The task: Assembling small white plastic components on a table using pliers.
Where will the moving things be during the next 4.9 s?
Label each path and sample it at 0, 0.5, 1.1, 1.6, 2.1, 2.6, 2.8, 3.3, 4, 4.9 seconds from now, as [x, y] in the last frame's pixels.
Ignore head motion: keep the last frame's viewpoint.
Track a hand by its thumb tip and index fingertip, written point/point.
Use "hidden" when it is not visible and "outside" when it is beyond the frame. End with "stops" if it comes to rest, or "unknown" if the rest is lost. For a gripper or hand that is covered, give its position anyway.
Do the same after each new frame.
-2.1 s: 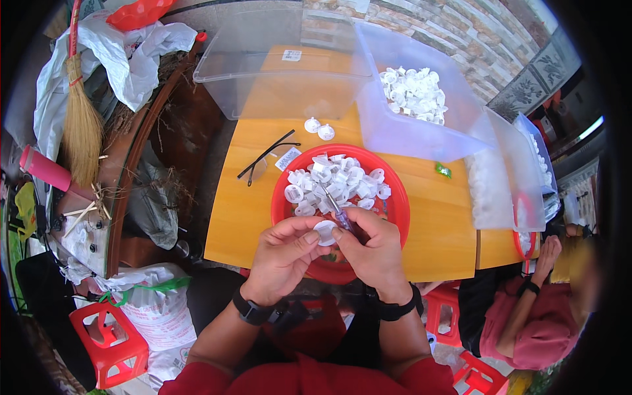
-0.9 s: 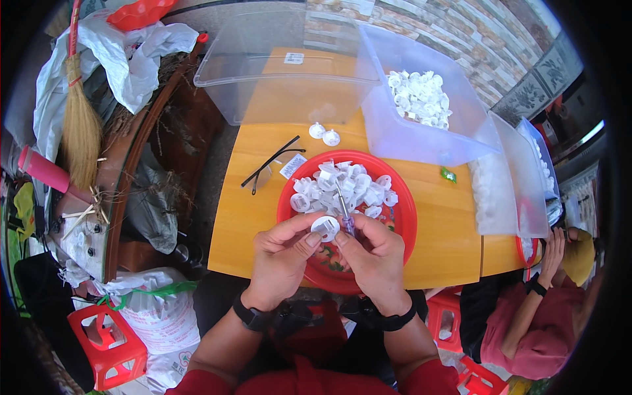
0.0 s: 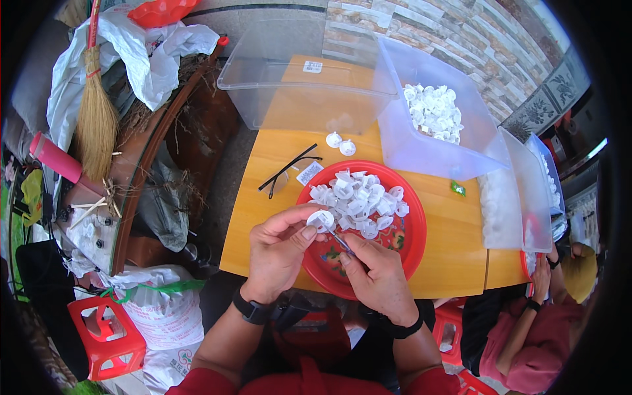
right hand: [345, 259]/[344, 235] [342, 261]/[340, 240] [344, 260]/[345, 237] [343, 258]/[344, 232] [347, 257]/[344, 227] [350, 262]/[342, 223] [350, 264]/[338, 228] [352, 261]/[347, 237] [353, 261]/[349, 234] [359, 261]/[357, 231]

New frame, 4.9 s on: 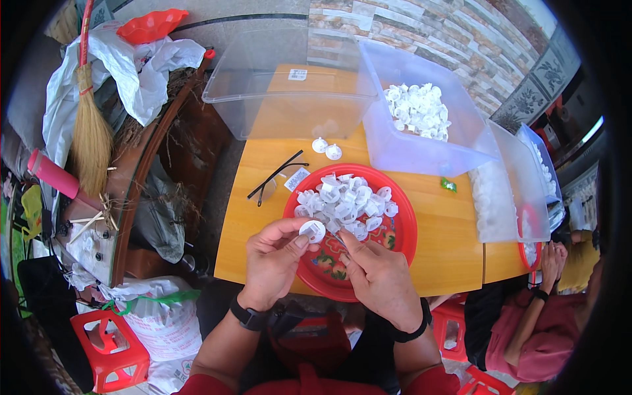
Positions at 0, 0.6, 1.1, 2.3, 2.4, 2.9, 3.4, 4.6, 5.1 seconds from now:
small screwdriver-like tool with purple handle: [342, 243] [337, 247] [336, 246] [335, 249] [336, 249] [335, 252] [336, 251] [333, 246] [328, 250]
right hand: [350, 263]/[345, 234] [349, 265]/[343, 235] [352, 266]/[342, 236] [347, 267]/[341, 240] [345, 268]/[340, 240] [341, 266]/[333, 241] [343, 266]/[332, 242] [337, 263]/[328, 241] [329, 267]/[329, 244]

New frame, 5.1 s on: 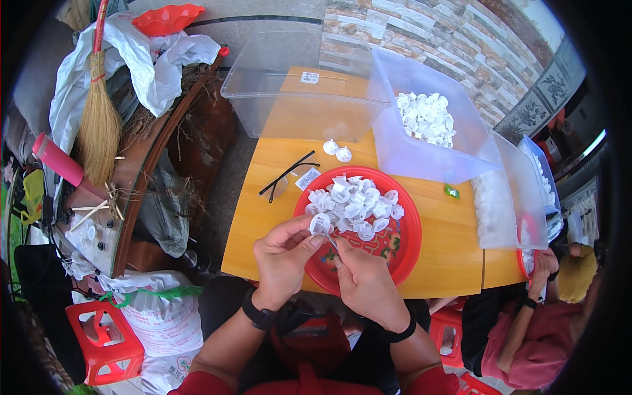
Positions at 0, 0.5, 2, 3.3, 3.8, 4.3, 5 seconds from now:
small round white plastic component: [320, 224] [328, 238] [316, 229] [313, 227] [324, 227] [326, 232] [330, 238]
small screwdriver-like tool with purple handle: [336, 247] [338, 255] [336, 245] [344, 245] [348, 245] [349, 247] [340, 251]
left hand: [319, 240]/[315, 219] [324, 248]/[327, 238] [312, 239]/[312, 222] [311, 236]/[311, 218] [321, 239]/[320, 218] [320, 243]/[324, 220] [321, 246]/[329, 230]
right hand: [337, 264]/[337, 242] [354, 279]/[352, 250] [352, 275]/[348, 242] [356, 264]/[345, 239] [354, 263]/[347, 242] [362, 267]/[353, 238] [358, 281]/[351, 246]

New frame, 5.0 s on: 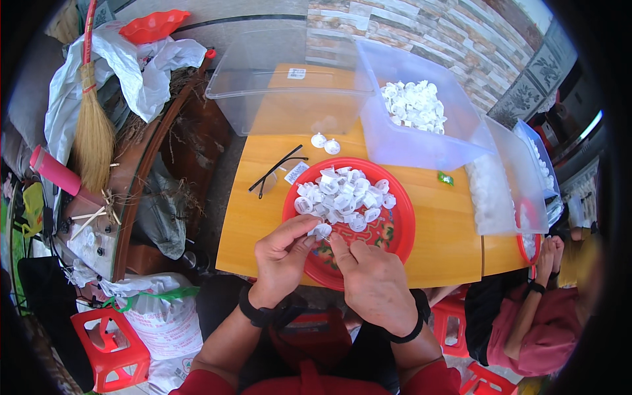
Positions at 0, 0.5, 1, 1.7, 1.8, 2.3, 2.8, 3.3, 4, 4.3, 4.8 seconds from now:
small round white plastic component: [320, 231] [318, 226] [335, 232] [323, 223] [323, 223] [325, 228] [327, 229] [327, 229] [326, 230] [321, 222] [324, 227]
small screwdriver-like tool with purple handle: [331, 244] [356, 236] [357, 225] [346, 240] [344, 241] [342, 239] [342, 237] [342, 238] [341, 239] [347, 237] [341, 244]
left hand: [312, 239]/[319, 223] [314, 235]/[313, 213] [332, 248]/[330, 226] [316, 231]/[319, 211] [317, 233]/[319, 212] [319, 238]/[321, 218] [320, 241]/[324, 223] [320, 239]/[324, 220] [320, 240]/[324, 223] [315, 233]/[316, 213] [318, 238]/[322, 220]
right hand: [350, 273]/[341, 238] [348, 250]/[346, 236] [348, 238]/[344, 234] [357, 252]/[353, 232] [355, 254]/[351, 233] [358, 255]/[348, 231] [359, 256]/[344, 230] [360, 256]/[345, 231] [359, 257]/[347, 232] [361, 255]/[353, 232] [355, 261]/[347, 237]

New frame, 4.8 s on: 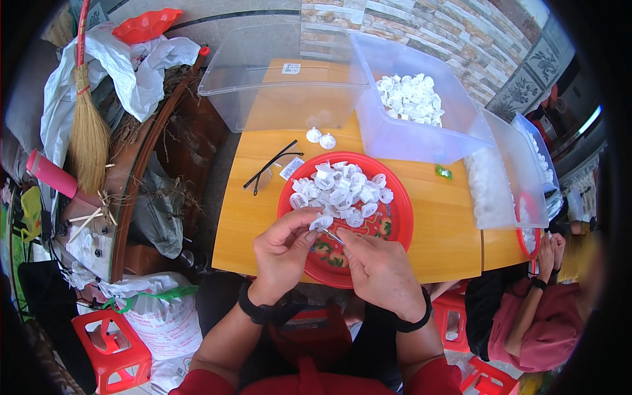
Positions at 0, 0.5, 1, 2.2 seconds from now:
left hand: [315, 234]/[318, 215] [316, 237]/[325, 225] [310, 229]/[309, 210] [305, 244]/[313, 226]

